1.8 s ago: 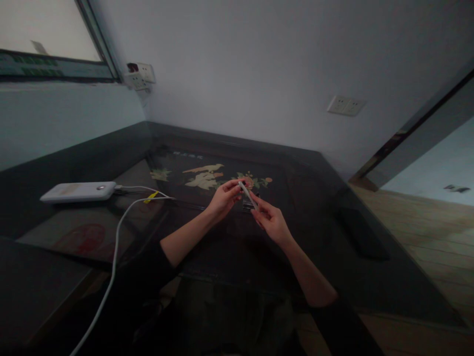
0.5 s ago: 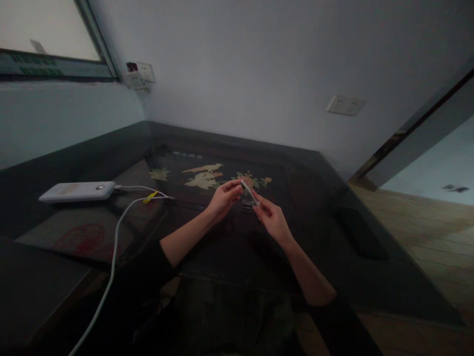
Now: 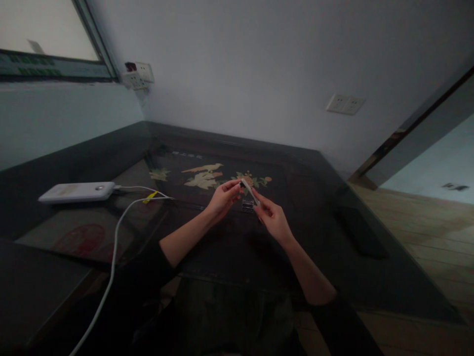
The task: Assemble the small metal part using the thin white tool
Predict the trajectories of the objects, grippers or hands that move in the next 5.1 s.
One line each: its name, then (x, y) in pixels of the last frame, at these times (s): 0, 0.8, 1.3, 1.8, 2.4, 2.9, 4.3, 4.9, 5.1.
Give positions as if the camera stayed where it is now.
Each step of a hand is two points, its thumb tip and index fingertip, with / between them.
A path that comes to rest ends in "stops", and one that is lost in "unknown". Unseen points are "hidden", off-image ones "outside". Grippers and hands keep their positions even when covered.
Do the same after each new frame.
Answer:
thin white tool: (250, 193) (253, 191) (248, 194) (253, 191) (248, 194) (254, 191) (272, 198) (269, 194) (269, 194)
small black piece: (242, 185) (245, 184) (242, 183) (245, 184) (240, 184) (245, 183) (251, 191) (252, 194) (255, 199)
left hand: (242, 187)/(243, 182) (243, 188)/(244, 183) (242, 186)/(244, 182) (243, 189)/(245, 183) (242, 187)/(244, 182) (243, 188)/(245, 180) (250, 197)/(251, 187) (252, 201)/(253, 189) (256, 208)/(256, 195)
right hand: (254, 207)/(250, 192) (257, 205)/(254, 190) (251, 210)/(248, 193) (258, 205)/(254, 189) (252, 209)/(248, 193) (259, 204)/(255, 188) (271, 207)/(269, 199) (268, 195)/(265, 196) (259, 197)/(255, 204)

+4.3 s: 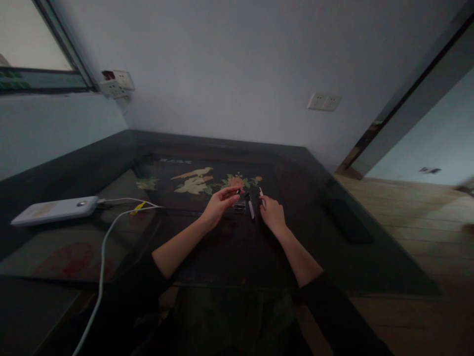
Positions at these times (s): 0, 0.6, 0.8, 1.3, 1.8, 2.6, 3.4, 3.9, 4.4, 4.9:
small black piece: (241, 192) (242, 195) (246, 200) (245, 201) (246, 202) hidden hidden hidden hidden hidden
left hand: (240, 198)/(241, 188) (243, 201)/(243, 190) (247, 208)/(247, 195) (247, 211)/(247, 198) (246, 209)/(248, 198) (235, 202)/(237, 196) (238, 212)/(239, 199) (238, 212)/(239, 199) (238, 213)/(239, 200) (236, 205)/(238, 203)
right hand: (263, 206)/(260, 198) (259, 194)/(256, 196) (249, 198)/(247, 204) (244, 203)/(246, 208) (248, 201)/(249, 206) (243, 196)/(244, 200) (240, 199)/(241, 200) (240, 200)/(241, 200) (246, 196)/(245, 197) (240, 212)/(241, 200)

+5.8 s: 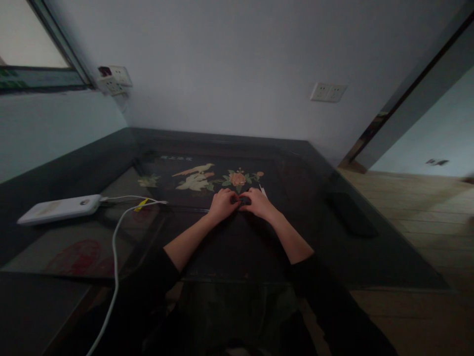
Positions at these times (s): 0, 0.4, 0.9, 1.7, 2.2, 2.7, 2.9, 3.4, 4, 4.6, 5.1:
left hand: (239, 202)/(238, 202) (238, 203)/(237, 201) (239, 203)/(237, 202) (237, 202)/(236, 200) (238, 203)/(237, 202) (238, 200)/(236, 201) (237, 193)/(235, 194) (238, 192)/(236, 194) (239, 189)/(236, 191) (237, 184)/(244, 190) (237, 186)/(241, 189)
right hand: (240, 209)/(239, 198) (239, 210)/(239, 198) (239, 209)/(239, 198) (239, 209)/(239, 198) (239, 209)/(239, 198) (239, 209)/(240, 198) (239, 208)/(240, 197) (239, 196)/(236, 189) (239, 194)/(238, 192) (244, 187)/(242, 185) (242, 189)/(239, 186)

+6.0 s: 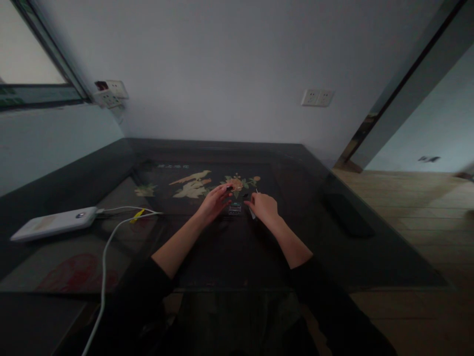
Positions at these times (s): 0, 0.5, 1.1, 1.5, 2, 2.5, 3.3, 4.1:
shiny metal clipper-like part: (246, 199) (245, 199) (247, 182) (243, 181) (235, 188) stops
right hand: (246, 201)/(252, 203) (245, 203)/(252, 204) (247, 189)/(249, 192) (243, 188)/(245, 185) (235, 196)/(238, 192) (235, 197)/(237, 193) (235, 197)/(235, 191) (236, 197)/(233, 191)

